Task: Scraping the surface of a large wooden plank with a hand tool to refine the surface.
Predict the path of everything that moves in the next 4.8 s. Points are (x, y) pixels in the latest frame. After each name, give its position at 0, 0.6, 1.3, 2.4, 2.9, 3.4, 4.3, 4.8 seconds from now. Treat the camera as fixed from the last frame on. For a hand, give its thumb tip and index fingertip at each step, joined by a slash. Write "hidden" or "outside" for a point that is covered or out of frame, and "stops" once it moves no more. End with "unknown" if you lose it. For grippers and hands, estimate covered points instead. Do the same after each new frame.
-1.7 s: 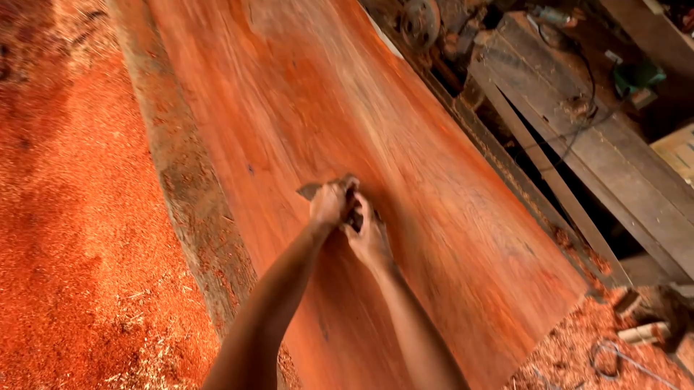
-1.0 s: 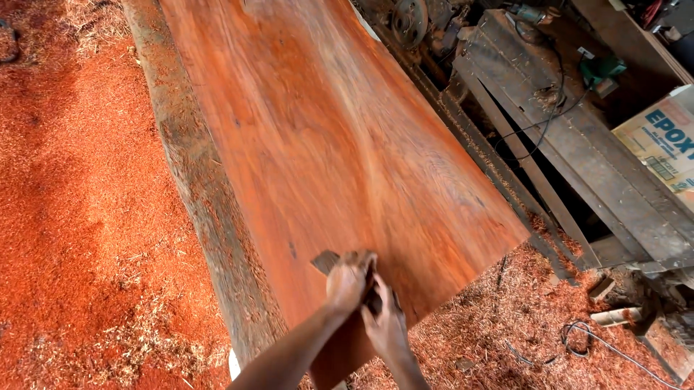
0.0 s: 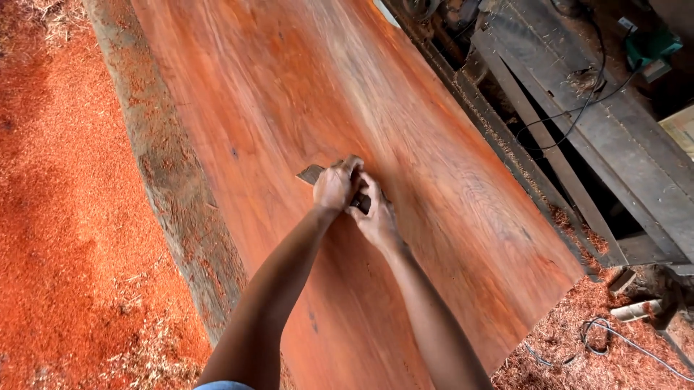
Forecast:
wooden hand scraper: (342, 185) (363, 281) (380, 327) (371, 300) outside (321, 220) (364, 389) (332, 347)
left hand: (359, 171)/(357, 164) (380, 267)/(377, 257) (400, 312)/(400, 302) (388, 284)/(388, 273) (385, 389)/(388, 372) (339, 202)/(336, 193) (378, 376)/(385, 360) (348, 334)/(350, 318)
right hand: (348, 208)/(364, 171) (372, 310)/(388, 274) (391, 358)/(407, 320) (379, 333)/(398, 297) outside (329, 246)/(345, 206) outside/(399, 386) (344, 387)/(362, 338)

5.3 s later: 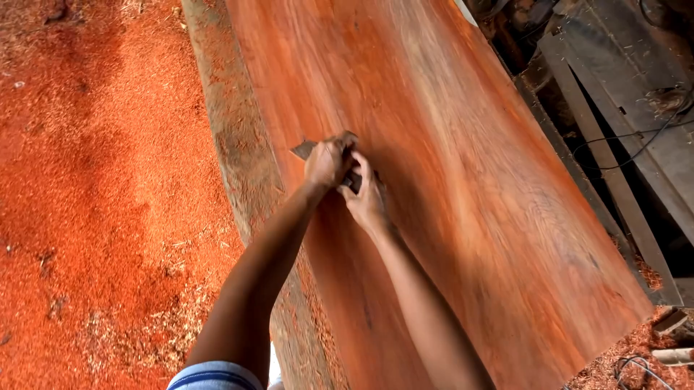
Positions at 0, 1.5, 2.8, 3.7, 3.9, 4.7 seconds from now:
wooden hand scraper: (336, 160) (353, 294) outside (337, 183) (340, 173) (422, 378)
left hand: (354, 156)/(352, 142) (366, 274)/(368, 262) (383, 376)/(391, 359) (354, 175)/(355, 163) (358, 160)/(357, 154) (442, 371)/(448, 360)
right hand: (341, 188)/(356, 152) (363, 327)/(377, 286) outside/(401, 389) (341, 207)/(359, 175) (339, 202)/(360, 171) outside/(446, 379)

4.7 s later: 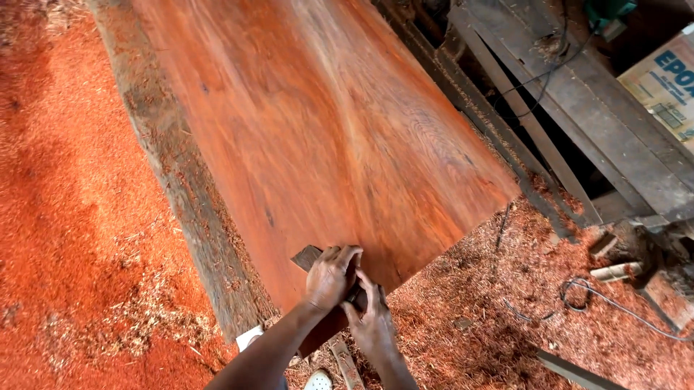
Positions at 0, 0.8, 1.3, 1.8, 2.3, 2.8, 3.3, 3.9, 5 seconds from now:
wooden hand scraper: (339, 272) (304, 118) (315, 125) (368, 243) (345, 205) (292, 122) (327, 178) (366, 231) (325, 124)
left hand: (355, 261)/(358, 251) (318, 104)/(315, 99) (323, 111)/(320, 105) (370, 221)/(367, 213) (348, 189)/(343, 182) (298, 109)/(295, 103) (333, 164)/(330, 155) (369, 215)/(370, 201) (331, 111)/(330, 105)
right hand: (343, 304)/(362, 270) (316, 139)/(321, 102) (328, 144)/(332, 110) (386, 264)/(382, 227) (360, 224)/(358, 182) (306, 139)/(307, 103) (340, 197)/(344, 165) (384, 251)/(386, 216) (338, 144)/(340, 112)

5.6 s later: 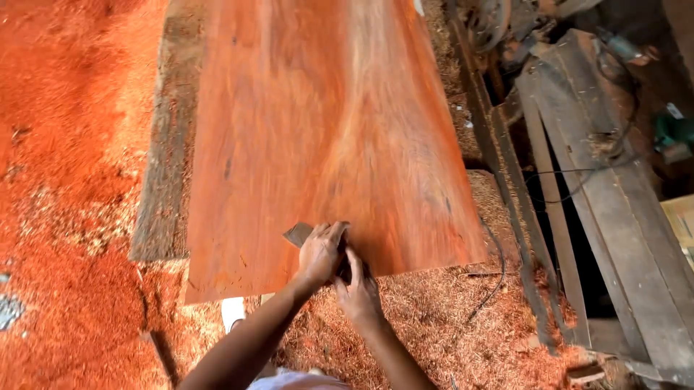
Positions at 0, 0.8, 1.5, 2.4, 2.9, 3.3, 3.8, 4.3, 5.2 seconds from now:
wooden hand scraper: (329, 247) (332, 97) (324, 212) (346, 110) (349, 108) (334, 186) (348, 196) (372, 103) (352, 245)
left hand: (340, 235)/(344, 223) (350, 87)/(348, 80) (340, 207)/(342, 191) (362, 104)/(360, 94) (365, 107)/(363, 97) (347, 180)/(350, 165) (363, 184)/(365, 177) (387, 96)/(385, 91) (366, 242)/(374, 229)
right hand: (333, 276)/(350, 241) (332, 116)/(348, 86) (325, 241)/(352, 207) (349, 131)/(367, 101) (352, 132)/(371, 106) (337, 211)/(357, 185) (349, 222)/(369, 193) (374, 124)/(392, 97) (353, 275)/(377, 249)

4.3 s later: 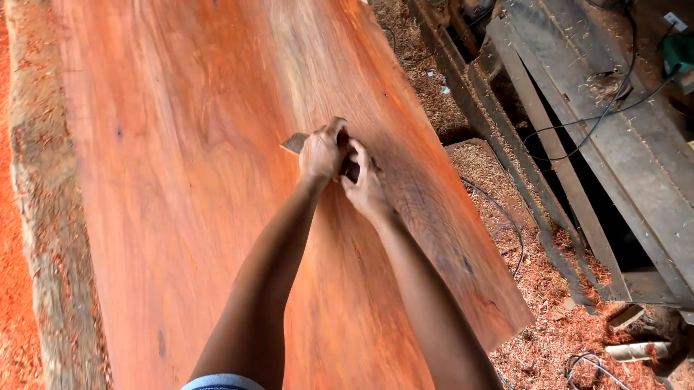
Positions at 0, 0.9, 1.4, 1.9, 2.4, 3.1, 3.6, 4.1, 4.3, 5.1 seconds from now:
wooden hand scraper: (330, 152) (365, 364) (345, 308) (339, 198) (362, 332) (334, 330) (323, 227) (318, 354) outside (254, 223)
left hand: (347, 136)/(342, 130) (383, 355)/(388, 336) (363, 290)/(364, 276) (357, 183)/(352, 175) (382, 307)/(380, 295) (348, 305)/(348, 293) (340, 212)/(339, 200) (333, 321)/(335, 310) (337, 381)/(344, 364) (280, 210)/(271, 191)
right hand: (341, 177)/(354, 137) outside/(399, 357) (360, 341)/(376, 299) (352, 226)/(365, 189) (378, 369)/(395, 321) (348, 365)/(361, 320) (334, 258)/(346, 221) outside/(351, 348) outside (272, 254)/(283, 210)

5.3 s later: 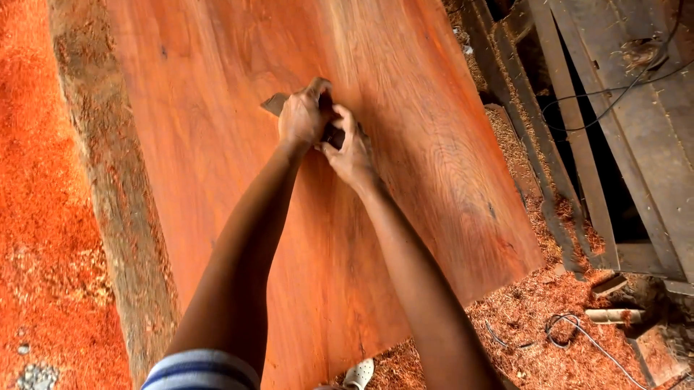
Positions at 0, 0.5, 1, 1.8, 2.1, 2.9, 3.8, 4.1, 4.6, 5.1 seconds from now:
wooden hand scraper: (310, 115) (317, 231) (313, 306) (255, 96) (258, 150) (249, 278) (191, 109) (217, 245) (234, 341) (177, 150)
left hand: (332, 105)/(326, 89) (328, 212)/(330, 196) (331, 288)/(330, 271) (270, 80)/(267, 69) (275, 133)/(272, 120) (266, 261)/(263, 242) (206, 85)/(208, 80) (232, 230)/(229, 211) (252, 320)/(248, 302) (189, 134)/(188, 117)
right hand: (321, 145)/(337, 103) (331, 264)/(347, 222) (326, 346)/(341, 302) (266, 126)/(279, 85) (272, 181)/(284, 141) (263, 314)/(278, 271) (211, 147)/(219, 105) (235, 279)/(244, 238) (249, 372)/(265, 324) (194, 184)/(203, 140)

